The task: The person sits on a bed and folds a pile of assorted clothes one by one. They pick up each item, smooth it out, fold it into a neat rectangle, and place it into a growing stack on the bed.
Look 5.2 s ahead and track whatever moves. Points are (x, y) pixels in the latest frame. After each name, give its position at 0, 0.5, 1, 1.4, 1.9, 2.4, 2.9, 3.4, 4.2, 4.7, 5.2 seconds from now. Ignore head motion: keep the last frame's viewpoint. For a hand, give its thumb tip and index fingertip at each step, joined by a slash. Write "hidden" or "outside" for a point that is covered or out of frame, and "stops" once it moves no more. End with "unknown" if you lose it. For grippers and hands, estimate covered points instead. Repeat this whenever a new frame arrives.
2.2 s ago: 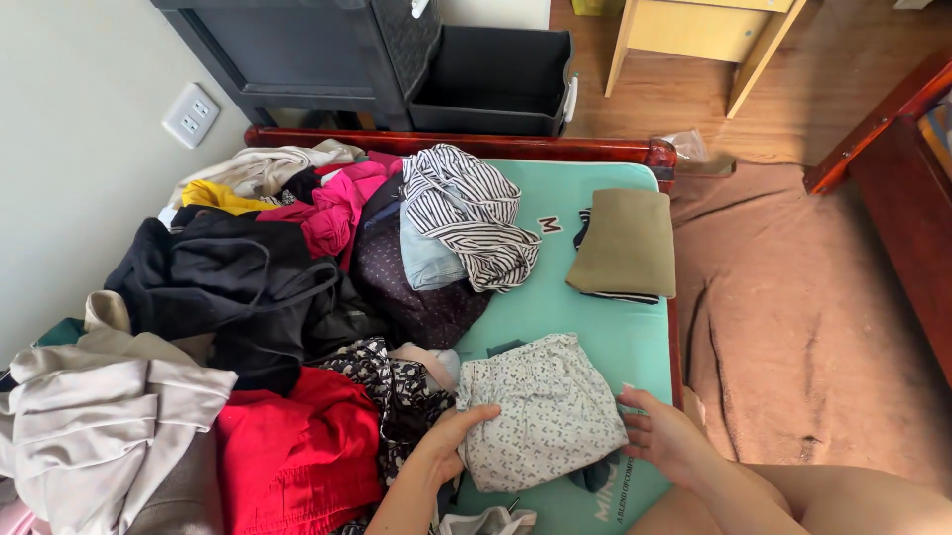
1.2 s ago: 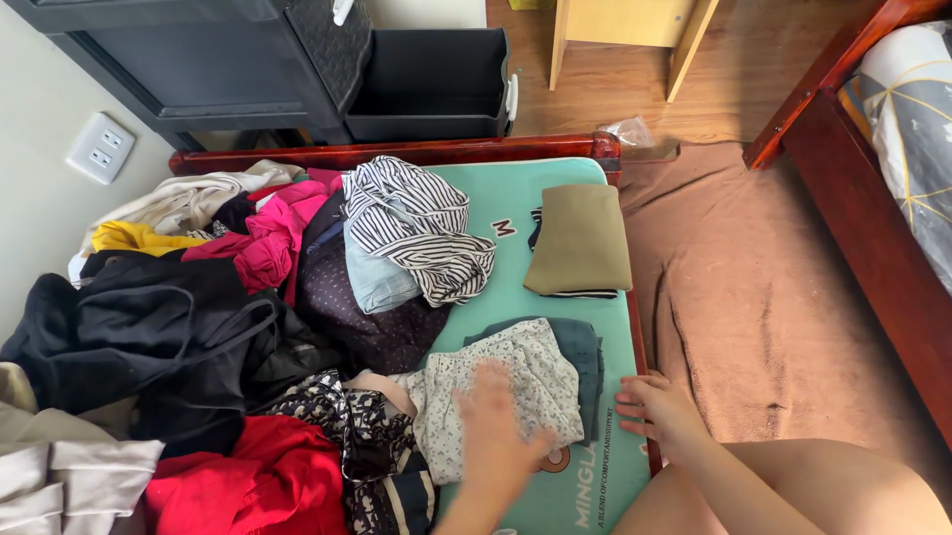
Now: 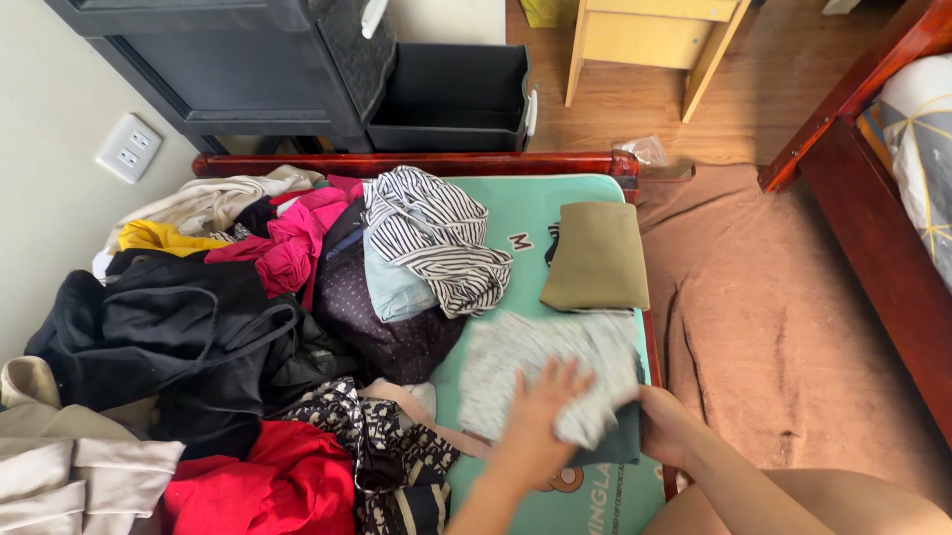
white floral shorts: (543, 374) (564, 360) (592, 275) (617, 119) (591, 170) (587, 152) stops
dark teal folded garment: (617, 434) (617, 348) (616, 258) (615, 183) hidden hidden hidden hidden hidden hidden hidden
light blue denim shorts: (396, 291) (396, 291) (396, 291) (396, 291) (396, 291) (396, 291) (396, 291) (393, 265) (584, 361) (649, 213) (601, 162)
left hand: (584, 434)/(591, 373) (608, 407)/(599, 348) (559, 297)/(571, 296) (565, 122)/(566, 126) (540, 170)/(518, 177) (412, 314)/(400, 300) (429, 364)/(377, 300) (403, 294)/(398, 276) (528, 326)/(509, 300) (575, 207)/(617, 211) (567, 152)/(556, 139)
right hand: (616, 392)/(595, 392) (613, 349)/(589, 350) (607, 311)/(596, 309) (653, 126)/(630, 138) (634, 189)/(641, 203) (716, 257)/(713, 262) (710, 295)/(704, 297) (667, 316)/(654, 312) (593, 329)/(566, 304) (678, 190)/(651, 193) (636, 162)/(632, 156)

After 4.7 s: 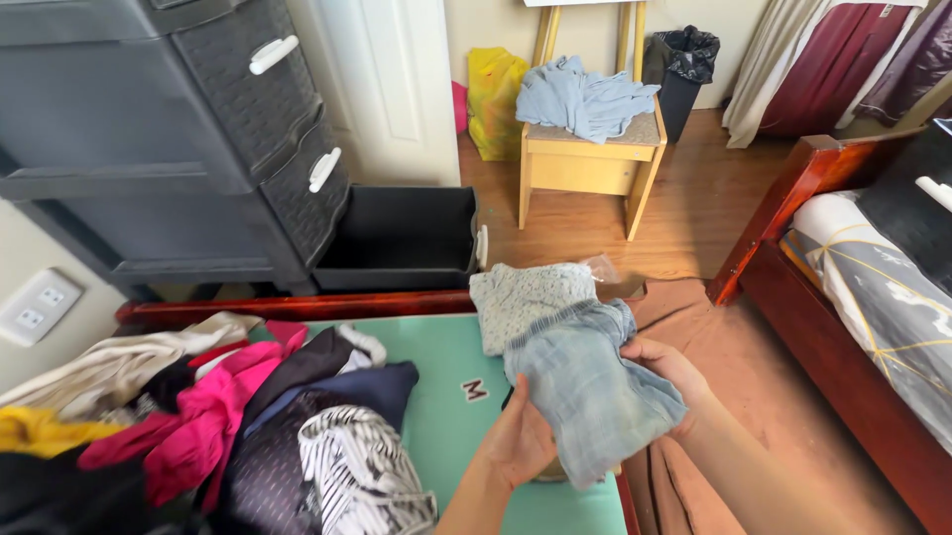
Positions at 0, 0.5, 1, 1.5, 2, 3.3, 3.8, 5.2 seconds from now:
light blue denim shorts: (592, 386) (545, 312) (539, 297) (538, 300) stops
left hand: (517, 373)/(564, 368) (512, 299)/(502, 283) (503, 302)/(485, 282) (528, 300)/(520, 270) (460, 392)/(453, 353) outside outside outside
right hand: (621, 352)/(594, 354) (582, 305)/(578, 297) (577, 298)/(583, 284) (534, 303)/(533, 273) (567, 378)/(560, 338) outside outside outside

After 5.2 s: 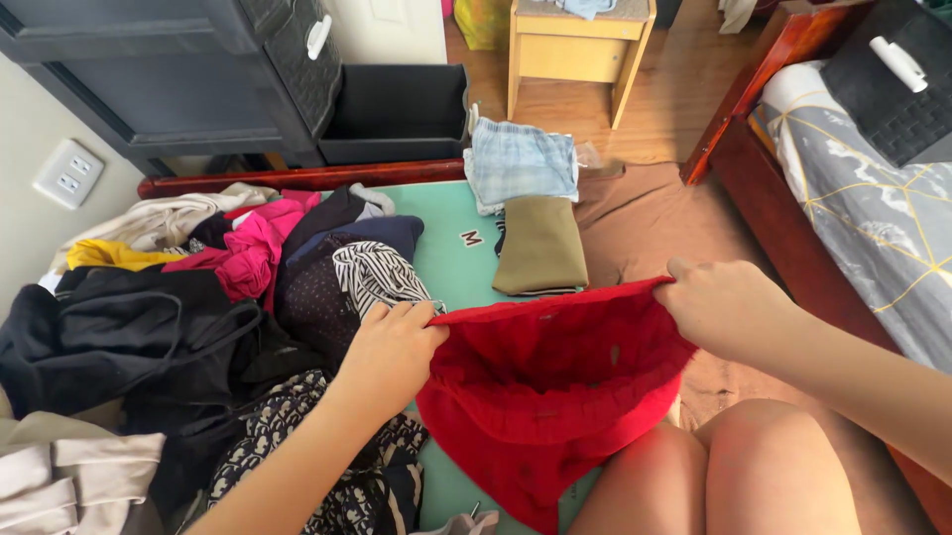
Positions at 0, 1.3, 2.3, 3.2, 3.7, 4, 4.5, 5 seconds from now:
red shorts: (550, 394) (533, 206) (489, 304) (557, 333) (524, 342) (528, 351) (536, 349) (558, 307)
left hand: (427, 348)/(440, 341) (393, 137)/(396, 118) (469, 407)/(473, 386) (503, 216)/(503, 206) (523, 234)/(522, 218) (490, 264)/(490, 255) (514, 290)/(517, 243) (516, 236)/(522, 212)
right hand: (685, 307)/(674, 303) (732, 126)/(730, 110) (498, 349)/(491, 323) (734, 237)/(687, 204) (605, 395)/(571, 302) (612, 349)/(596, 322) (627, 301)/(655, 309) (630, 232)/(622, 173)

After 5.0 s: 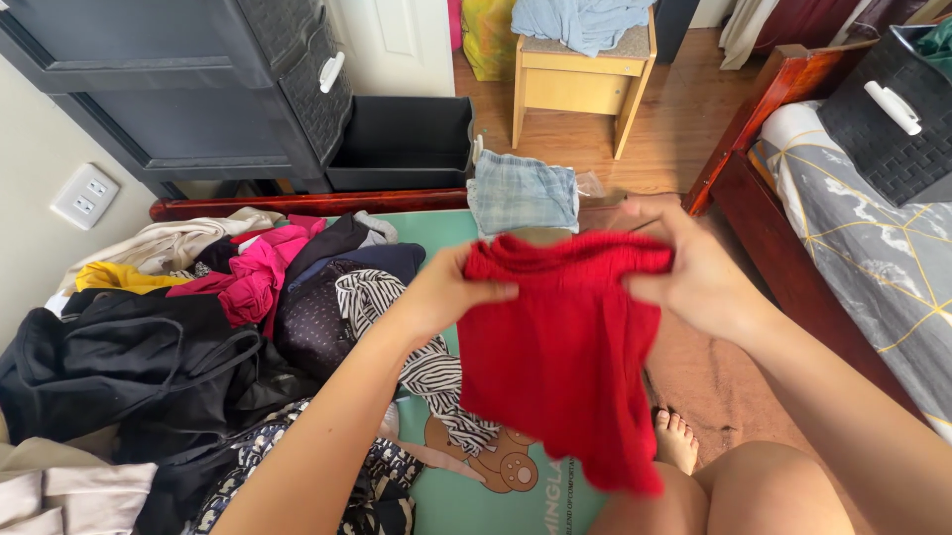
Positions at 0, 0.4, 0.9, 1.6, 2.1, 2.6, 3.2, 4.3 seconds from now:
black and white striped top: (409, 357) (409, 357) (409, 357) (409, 357) (409, 357) (404, 337) (395, 332) (395, 332)
red shorts: (562, 349) (535, 346) (538, 391) (538, 380) (538, 380) (515, 338) (464, 287) (464, 282)
left hand: (518, 289)/(525, 264) (501, 416)/(517, 390) (507, 422)/(492, 400) (488, 391)/(484, 371) (476, 388)/(445, 379) (429, 383)/(411, 366) (433, 392)/(425, 385) (437, 394)/(428, 377)
right hand: (631, 287)/(623, 228) (622, 419)/(618, 399) (600, 404)/(586, 385) (578, 357)/(582, 346) (511, 448)/(495, 377) (515, 313)/(498, 334) (478, 234)/(462, 249) (400, 261)/(397, 240)

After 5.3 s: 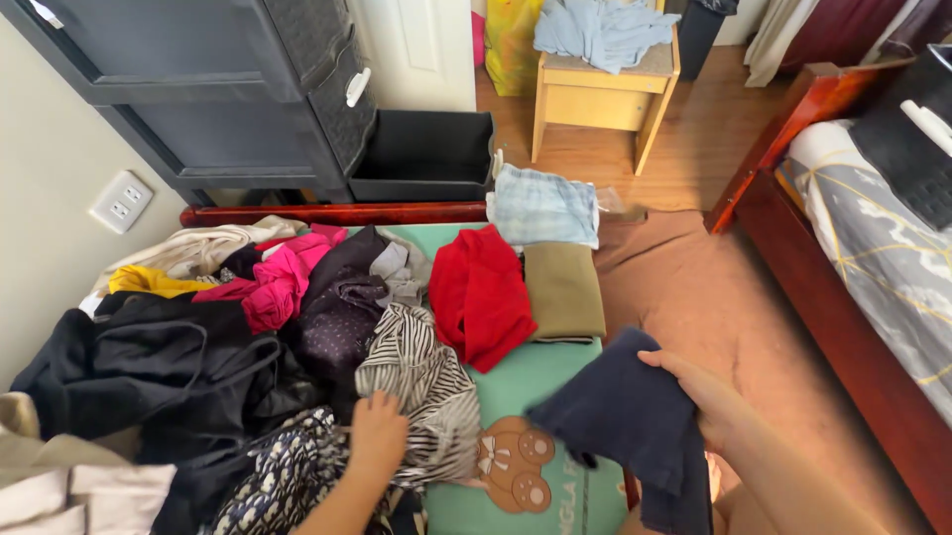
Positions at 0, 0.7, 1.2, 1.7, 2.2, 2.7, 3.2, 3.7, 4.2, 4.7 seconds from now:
black and white striped top: (419, 389) (193, 503) (198, 467) stops
navy blue garment: (632, 424) (654, 474) (587, 438) (539, 439) (548, 429) (542, 423) (549, 379) (572, 315) (579, 329) (586, 369)
left hand: (400, 429)/(397, 430) (210, 442)/(188, 387) (493, 403)/(517, 412) (471, 414)/(442, 399) (474, 387)/(446, 378) (478, 377)/(453, 371) (489, 350)/(487, 347) (569, 328)/(559, 283) (609, 341)/(560, 283) (518, 330)/(544, 317)
right hand: (648, 356)/(629, 370) (644, 411)/(612, 394) (654, 378)/(630, 361) (635, 405)/(634, 389) (598, 371)/(605, 380) (591, 365)/(600, 355) (620, 347)/(611, 337) (590, 338)/(570, 322) (628, 341)/(568, 316) (647, 400)/(593, 384)

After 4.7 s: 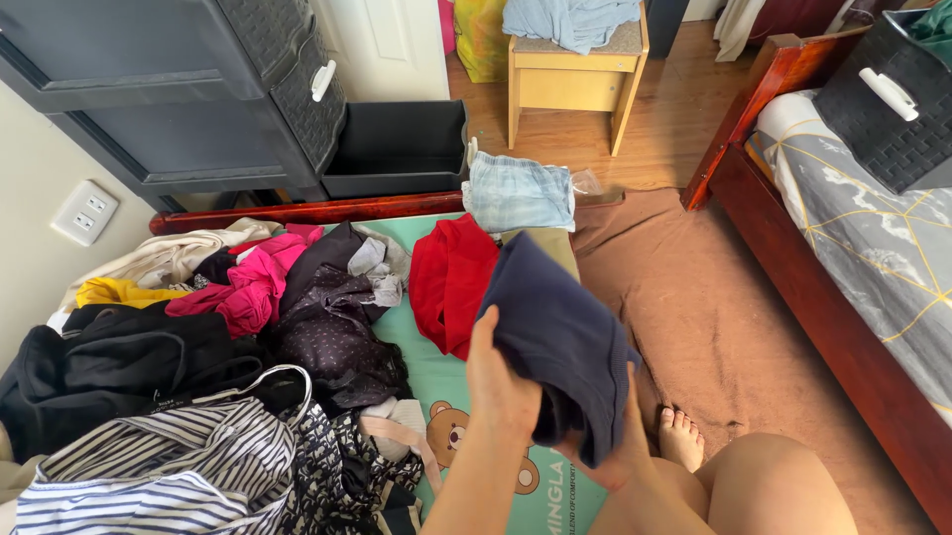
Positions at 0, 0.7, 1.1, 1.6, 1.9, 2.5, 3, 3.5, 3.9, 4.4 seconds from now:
black and white striped top: (164, 468) (164, 468) (164, 468) (164, 468) (164, 468) (164, 468) (164, 468) (164, 468) (225, 483) (172, 423)
navy blue garment: (558, 345) (525, 402) (527, 388) (548, 362) (548, 356) (537, 370) (545, 393) stops
black and white patterned garment: (339, 476) (339, 476) (339, 476) (339, 476) (339, 476) (339, 476) (339, 476) (339, 476) (342, 518) outside
left hand: (490, 311)/(517, 296) (467, 384)/(452, 391) (481, 375)/(472, 379) (504, 358)/(490, 353) (537, 368)/(517, 335) (523, 396)/(509, 359) (361, 416)/(336, 384) outside/(356, 471) outside/(332, 508) outside/(233, 507)
right hand: (626, 373)/(574, 362) (567, 412)/(582, 396) (577, 411)/(580, 382) (599, 376)/(609, 353) (561, 370)/(566, 329) (567, 382)/(569, 339) (593, 400)/(596, 362) (553, 425)/(553, 387) (481, 519)/(471, 470) outside

